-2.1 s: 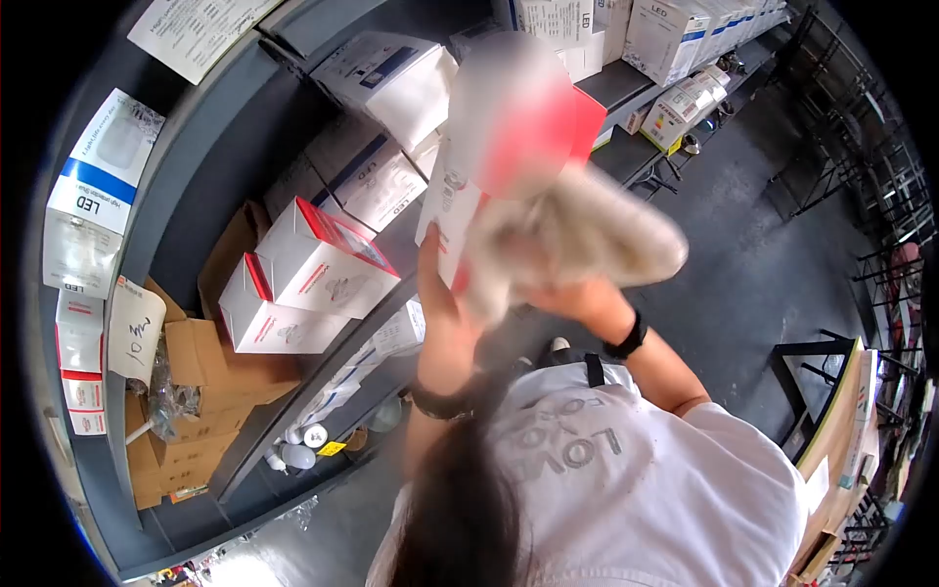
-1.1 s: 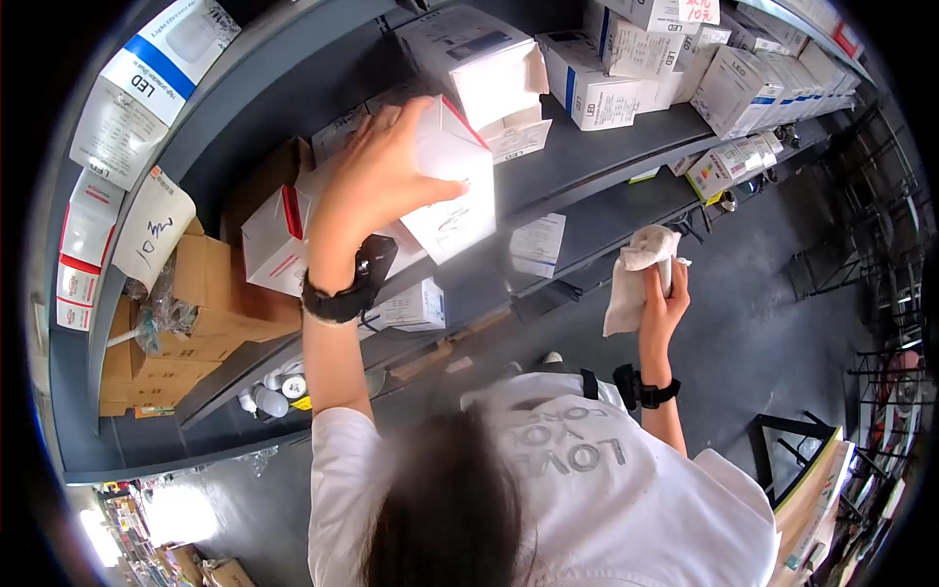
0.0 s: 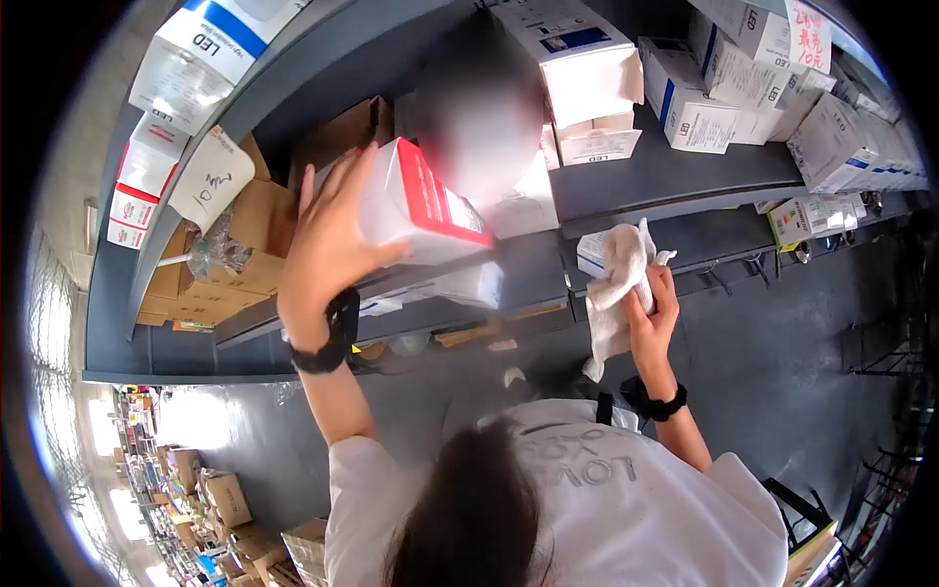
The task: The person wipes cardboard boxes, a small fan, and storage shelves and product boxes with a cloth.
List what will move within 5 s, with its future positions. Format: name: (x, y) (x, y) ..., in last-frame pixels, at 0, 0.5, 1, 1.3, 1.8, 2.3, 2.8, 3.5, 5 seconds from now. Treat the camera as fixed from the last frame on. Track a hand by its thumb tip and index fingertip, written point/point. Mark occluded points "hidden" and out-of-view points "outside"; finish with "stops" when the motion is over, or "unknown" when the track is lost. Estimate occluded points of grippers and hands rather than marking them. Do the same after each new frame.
off-white wiping cloth: (618, 291) (472, 312) (602, 423) (525, 423) (555, 408) (599, 439) (613, 447) (543, 415) (623, 431)
red and white bulb box: (418, 208) (386, 310) (529, 361) (565, 340) (520, 324) (432, 209) (428, 204) stops
red and white bulb box: (349, 215) (349, 215) (349, 215) (349, 215) (349, 215) (349, 215) (349, 215) (369, 357) (306, 319)
left hand: (398, 249)/(376, 150) (374, 342)/(346, 257) (442, 330)/(487, 357) (462, 347)/(508, 369) (472, 353)/(474, 287) (413, 225)/(397, 136) (392, 225)/(376, 128) (323, 362)/(304, 306) (295, 348)/(249, 280)
right hand: (626, 292)/(629, 271) (474, 331)/(475, 300) (572, 433)/(598, 428) (473, 419)/(474, 403) (511, 403)/(518, 387) (610, 438)/(628, 427) (628, 445)/(644, 438) (546, 425)/(565, 405) (641, 428)/(641, 413)

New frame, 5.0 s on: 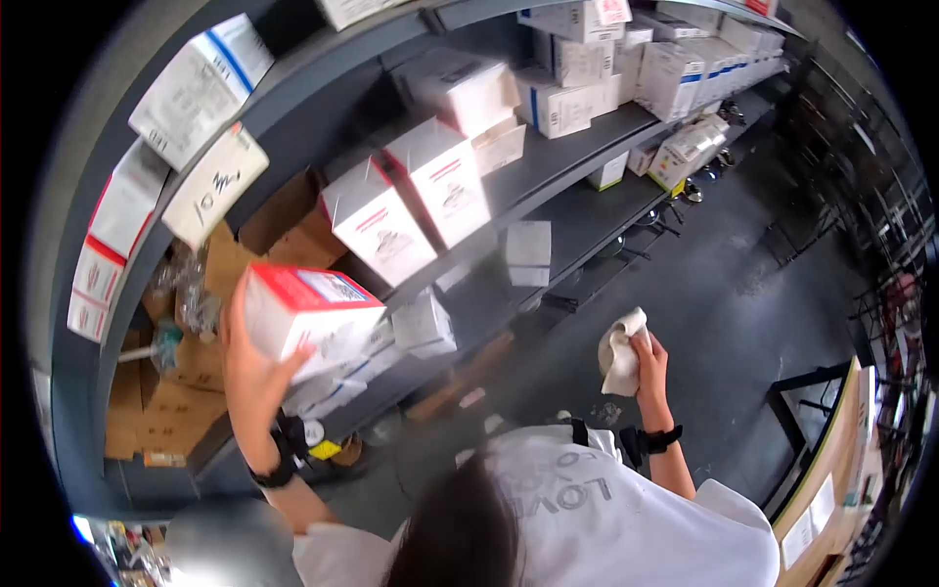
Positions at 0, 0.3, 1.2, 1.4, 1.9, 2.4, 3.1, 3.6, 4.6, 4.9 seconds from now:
off-white wiping cloth: (622, 351) (621, 342) (724, 329) (731, 290) (795, 282) (775, 189) (754, 128) (728, 122) (734, 128) (739, 150)
red and white bulb box: (311, 316) (316, 285) (325, 258) stops
white LED box with blue stripe: (668, 81) (668, 81) (668, 81) (668, 81) (677, 83) (659, 89) (670, 98) (673, 121) (715, 118) (698, 70)
left hand: (304, 348)/(253, 276) (306, 307)/(288, 227) (484, 181)/(482, 134) (622, 143)/(619, 114) (713, 63)/(691, 30) (697, 78)/(679, 47) (700, 74)/(667, 63) (713, 123)/(679, 114) (726, 118)/(690, 84) (705, 84)/(689, 42)
right hand: (635, 336)/(627, 329) (636, 328)/(629, 318) (736, 318)/(730, 311) (742, 282)/(736, 278) (807, 277)/(804, 276) (780, 183)/(775, 183) (757, 124)/(749, 121) (729, 114)/(718, 114) (730, 137)/(730, 123) (740, 152)/(740, 135)

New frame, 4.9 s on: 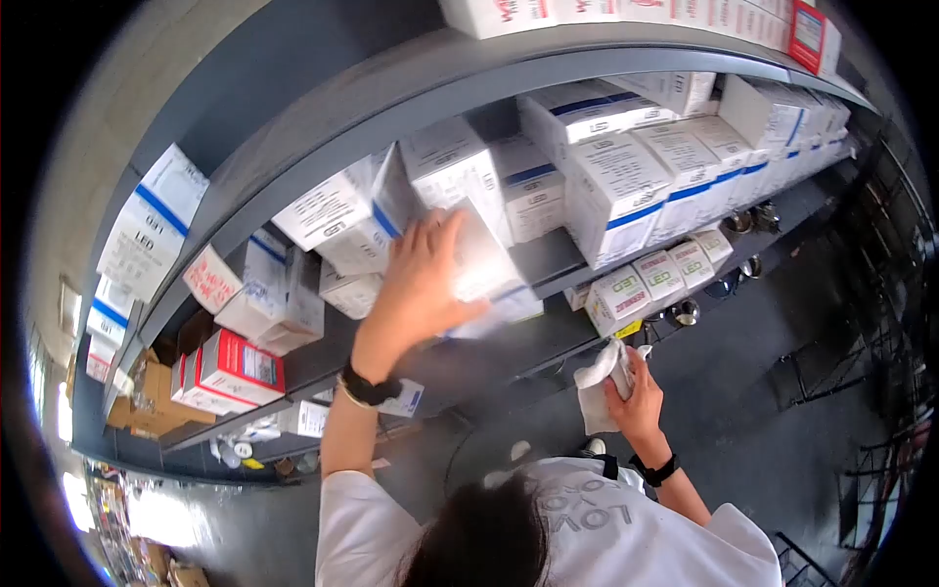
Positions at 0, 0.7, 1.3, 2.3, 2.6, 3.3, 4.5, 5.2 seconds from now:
off-white wiping cloth: (603, 382) (684, 396) (742, 408) (712, 309) (709, 348) (654, 394) (718, 412) (767, 339)
white LED box with blue stripe: (477, 271) (482, 260) (472, 250) stops
white LED box with blue stripe: (616, 198) (616, 198) (623, 204) (621, 332) (610, 319) (671, 292) (587, 210) (612, 215)
left hand: (481, 303)/(460, 213) (530, 256)/(529, 190) (640, 214)/(618, 139) (646, 386)/(623, 279) (597, 328)/(531, 270) (671, 310)/(631, 232) (586, 236)/(596, 163) (589, 220)/(581, 142)
right hand: (608, 383)/(627, 352) (696, 390)/(721, 369) (752, 400)/(773, 383) (727, 324)/(724, 286) (713, 329)/(700, 319) (661, 374)/(649, 367) (725, 398)/(720, 397) (768, 326)/(761, 329)

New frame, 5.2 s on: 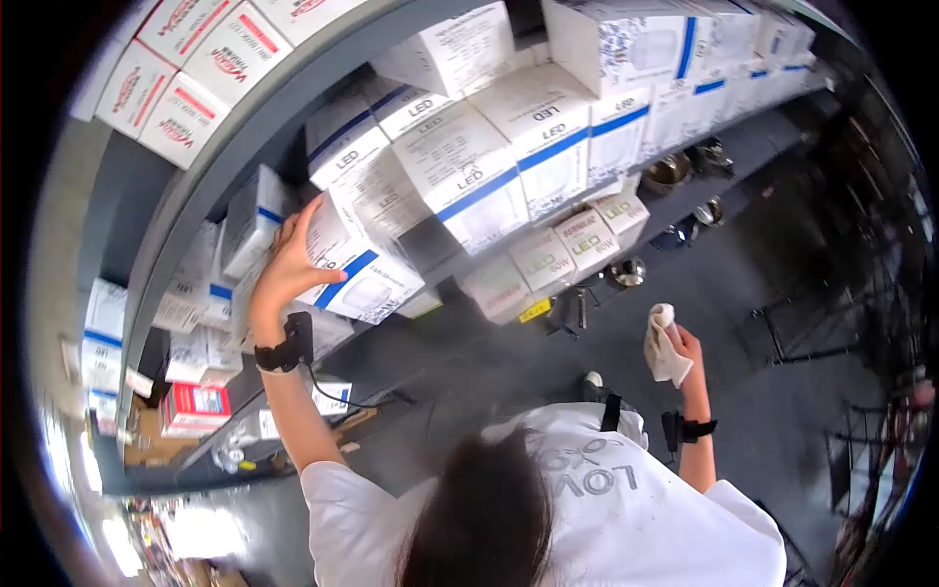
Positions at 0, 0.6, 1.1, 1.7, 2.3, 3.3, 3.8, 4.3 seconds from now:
off-white wiping cloth: (663, 345) (641, 331) (628, 322) (629, 318) (539, 250) (538, 270) (522, 270) (496, 316)
white LED box with blue stripe: (357, 269) (294, 219) (287, 186) (281, 178) stops
white LED box with blue stripe: (462, 176) (462, 176) (462, 176) (468, 173) (437, 258) (430, 294) (415, 247) (333, 260)
left hand: (335, 280)/(316, 198) (279, 242)/(237, 177) (275, 192)/(250, 154) (475, 171)/(436, 115) (421, 255)/(348, 201) (414, 313)/(326, 274) (360, 293)/(350, 279) (332, 284)/(271, 229)
right hand: (664, 329)/(659, 329) (639, 313)/(635, 316) (627, 308)/(624, 307) (627, 304)/(625, 304) (536, 283)/(531, 242) (538, 250)/(525, 240) (507, 270)/(497, 255) (498, 304)/(498, 293)

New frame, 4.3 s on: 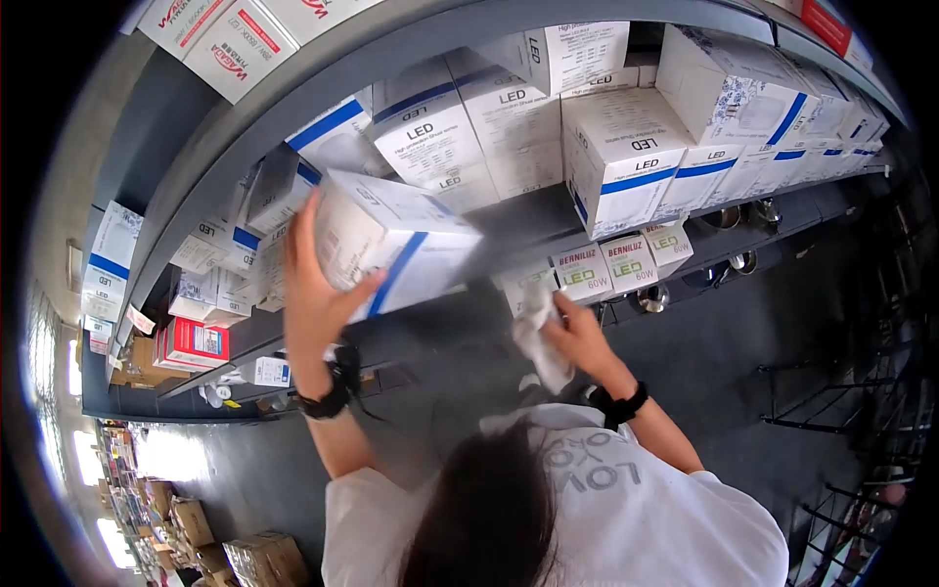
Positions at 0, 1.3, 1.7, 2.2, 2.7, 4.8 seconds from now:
off-white wiping cloth: (538, 332) (676, 354) (661, 327) (659, 287) (684, 288) (632, 278)
white LED box with blue stripe: (389, 245) (365, 259) stops
white LED box with blue stripe: (624, 158) (634, 156) (628, 167) (624, 199) (561, 263) (533, 264)
left hand: (383, 273)/(324, 196) (671, 172)/(635, 105) (656, 194)/(630, 126) (637, 227)/(628, 121) (550, 313)/(541, 207) (479, 280)/(517, 263)
right hand: (544, 322)/(545, 308) (688, 343)/(687, 337) (676, 312)/(668, 300) (671, 269)/(668, 257) (685, 286)/(694, 263) (652, 264)/(658, 246)

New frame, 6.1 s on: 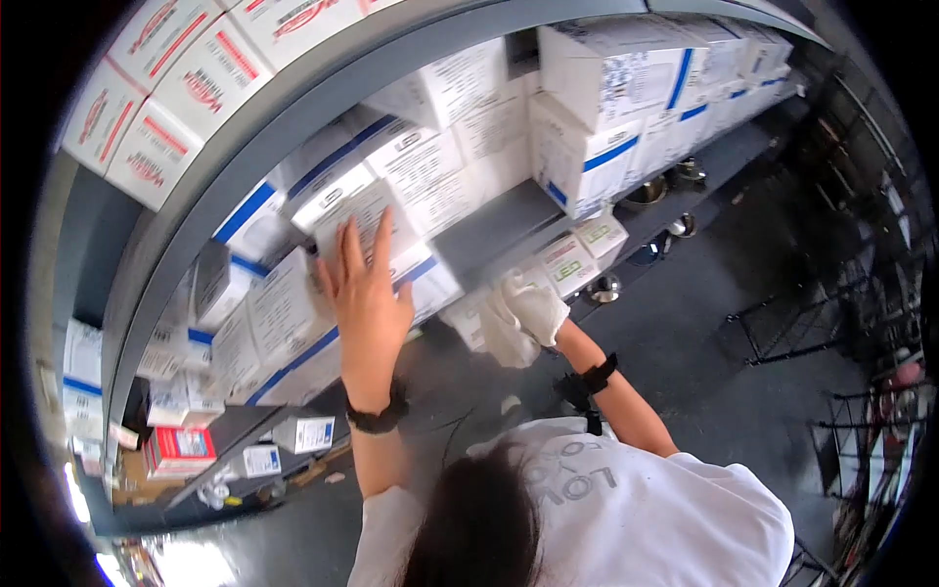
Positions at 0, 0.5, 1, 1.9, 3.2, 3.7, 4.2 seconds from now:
off-white wiping cloth: (519, 316) (614, 327) (694, 319) (671, 303) (487, 292) (498, 286) (509, 296)
left hand: (399, 284)/(388, 212) (466, 272)/(458, 234) (679, 332)/(675, 297) (544, 339)/(519, 319) (465, 337)/(472, 336) (464, 345)/(464, 335) (494, 321)/(473, 306)
right hand: (514, 299)/(514, 295) (612, 316)/(614, 303) (698, 311)/(691, 305) (673, 299)/(670, 291) (494, 306)/(482, 299) (494, 296)/(485, 292) (525, 303)/(508, 288)

